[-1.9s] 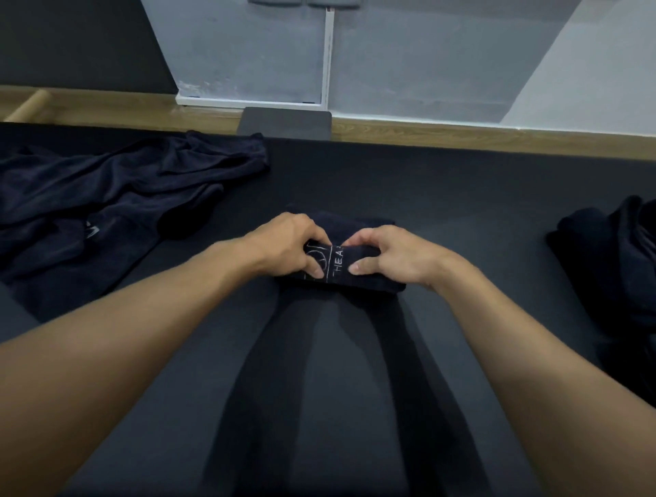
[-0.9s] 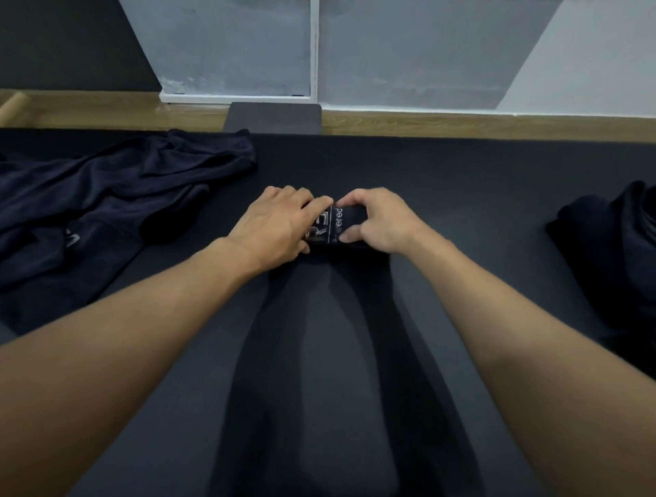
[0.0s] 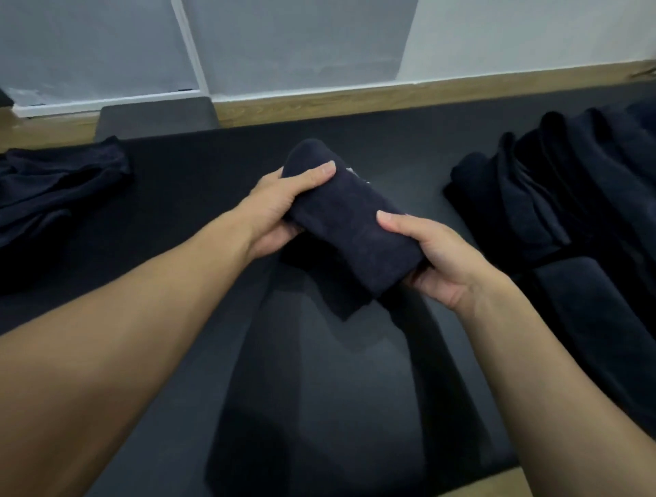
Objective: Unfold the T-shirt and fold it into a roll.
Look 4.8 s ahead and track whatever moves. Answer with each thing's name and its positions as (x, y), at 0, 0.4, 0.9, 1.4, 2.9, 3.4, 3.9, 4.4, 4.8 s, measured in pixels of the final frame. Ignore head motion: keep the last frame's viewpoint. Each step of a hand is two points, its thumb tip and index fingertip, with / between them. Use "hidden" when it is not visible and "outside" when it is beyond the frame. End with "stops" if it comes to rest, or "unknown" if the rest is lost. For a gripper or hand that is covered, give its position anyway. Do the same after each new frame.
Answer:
navy cloth with white logo: (351, 217) (467, 218) (480, 214) (482, 217) hidden hidden hidden hidden (451, 189)
navy cloth with white logo: (53, 190) (53, 190) (53, 190) (53, 190) (53, 190) (62, 224) (25, 247) outside outside
left hand: (344, 174)/(339, 172) (457, 172)/(429, 174) (462, 168)/(448, 169) (457, 174)/(444, 184) outside outside outside unknown
right hand: (384, 219)/(366, 223) (492, 239)/(487, 251) (504, 241)/(466, 264) (507, 246)/(462, 264) outside outside outside unknown

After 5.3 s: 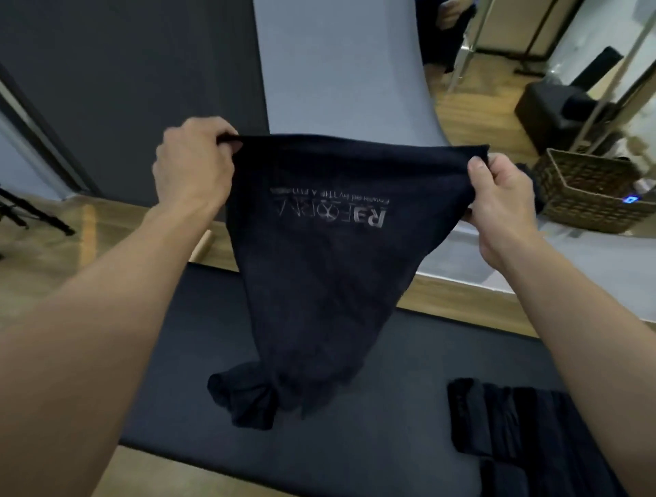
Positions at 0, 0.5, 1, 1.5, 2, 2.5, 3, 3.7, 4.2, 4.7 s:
navy cloth with white logo: (333, 251) (413, 221) (472, 281) (407, 490) (396, 447) (379, 424) (380, 412) (413, 323) (383, 411) (383, 389)
left hand: (227, 140)/(238, 136) (315, 124)/(332, 115) (362, 208)/(366, 201) (314, 465)/(318, 464) (335, 379)/(339, 375) (349, 356)/(345, 353) (356, 356)/(354, 350) (349, 331)/(358, 324) (320, 456)/(325, 453) (335, 355)/(337, 351)
right hand: (474, 157)/(457, 174) (569, 168)/(559, 165) outside outside (487, 428)/(487, 426) (433, 384)/(438, 377) (428, 372)/(432, 369) (472, 358)/(468, 349) (434, 483)/(431, 479) (434, 375)/(435, 374)

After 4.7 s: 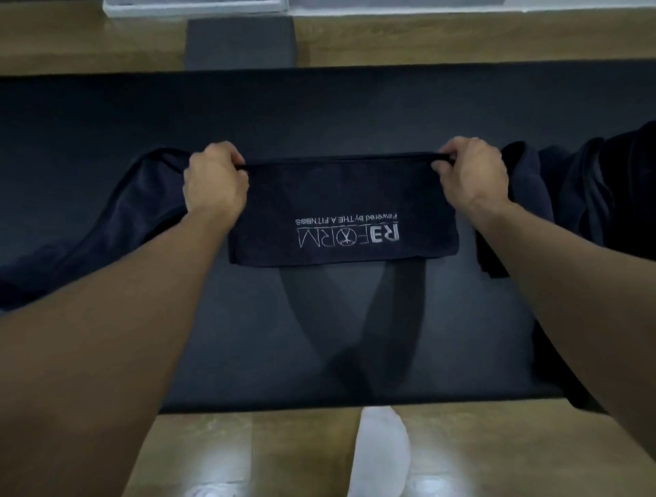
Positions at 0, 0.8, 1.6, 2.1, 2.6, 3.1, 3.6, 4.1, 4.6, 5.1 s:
navy cloth with white logo: (343, 210) (340, 202) (334, 204) (321, 228) (321, 223) (315, 233) (316, 228) (317, 219) (316, 214) (328, 218)
left hand: (234, 172)/(239, 165) (308, 188)/(291, 155) (261, 194)/(262, 183) (294, 269)/(271, 232) (276, 294)/(295, 265) (286, 267)/(278, 283) (284, 256)/(278, 268) (304, 288)/(303, 267) (298, 239)/(297, 233) (301, 260)/(296, 237)
right hand: (439, 158)/(440, 157) (342, 186)/(348, 154) (397, 194)/(412, 186) (358, 287)/(349, 273) (361, 274)/(366, 281) (366, 254)/(390, 279) (346, 281)/(341, 269) (333, 264)/(328, 254) (355, 248)/(349, 239) (346, 248)/(344, 240)

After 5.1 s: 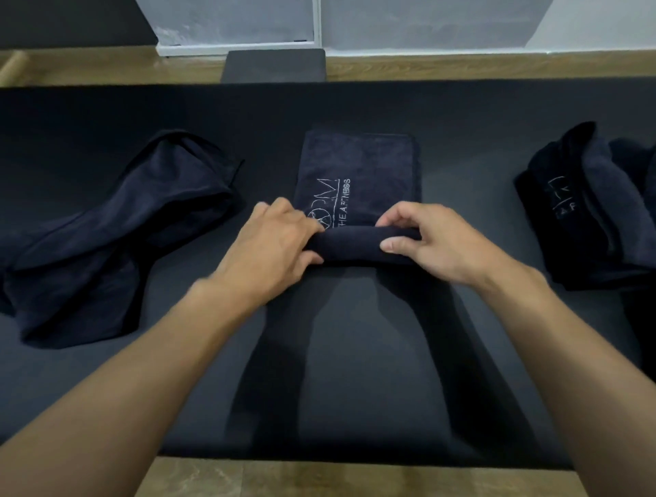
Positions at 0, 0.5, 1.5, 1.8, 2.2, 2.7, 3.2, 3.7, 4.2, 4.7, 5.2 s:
navy cloth with white logo: (359, 205) (348, 207) (346, 204) (350, 192) (348, 195) (341, 222) (354, 197) (342, 175) (447, 200) (502, 199) (511, 190)
left hand: (323, 257)/(319, 231) (321, 225)/(321, 216) (339, 223)/(338, 199) (341, 213)/(335, 184) (343, 219)/(335, 175) (339, 187)/(330, 190) (342, 195)/(345, 164) (335, 159)/(286, 159) (462, 152)/(436, 166) (534, 164)/(504, 190) (517, 175)/(484, 193)
right hand: (380, 241)/(377, 231) (373, 254)/(370, 227) (360, 231)/(361, 205) (354, 188)/(348, 175) (349, 207)/(342, 176) (345, 242)/(344, 199) (342, 197)/(350, 182) (351, 203)/(363, 175) (470, 193)/(450, 209) (514, 246)/(542, 214) (520, 226)/(544, 208)

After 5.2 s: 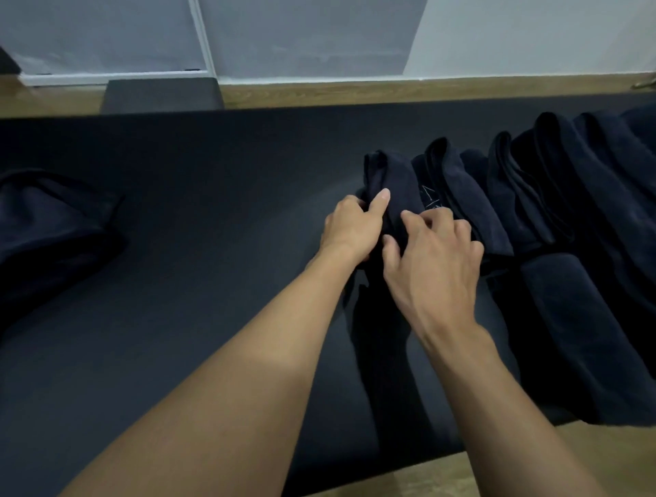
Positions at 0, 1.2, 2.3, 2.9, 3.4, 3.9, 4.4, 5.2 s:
navy cloth with white logo: (51, 234) outside hidden hidden hidden hidden hidden (154, 317)
left hand: (385, 188)/(368, 206) outside unknown
right hand: (389, 234)/(409, 215) (31, 308)/(22, 306) unknown

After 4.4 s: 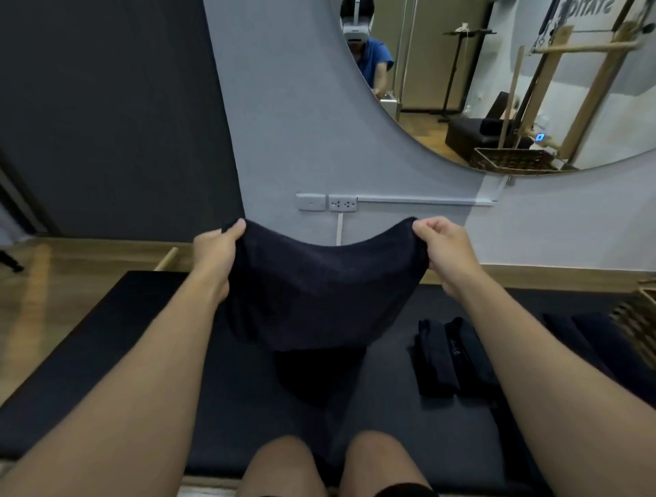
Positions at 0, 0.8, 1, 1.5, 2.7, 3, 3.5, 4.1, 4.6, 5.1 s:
navy cloth with white logo: (323, 297) (318, 382) (319, 380) (318, 348) (325, 327) (329, 329) (328, 331) (325, 333) (307, 336) (303, 344)
left hand: (247, 220)/(250, 227) (268, 316)/(260, 319) (270, 316)/(267, 317) (273, 294)/(267, 290) (282, 302)/(280, 299) (285, 301)/(281, 295) (299, 319)/(287, 307) (293, 357)/(298, 340) (302, 358)/(291, 364) (281, 374)/(282, 363)
right hand: (414, 221)/(411, 230) (365, 307)/(363, 310) (361, 310)/(360, 311) (356, 289)/(356, 288) (372, 304)/(372, 306) (363, 301)/(363, 294) (357, 312)/(361, 301) (343, 320)/(348, 305) (334, 355)/(344, 344) (345, 377)/(335, 366)

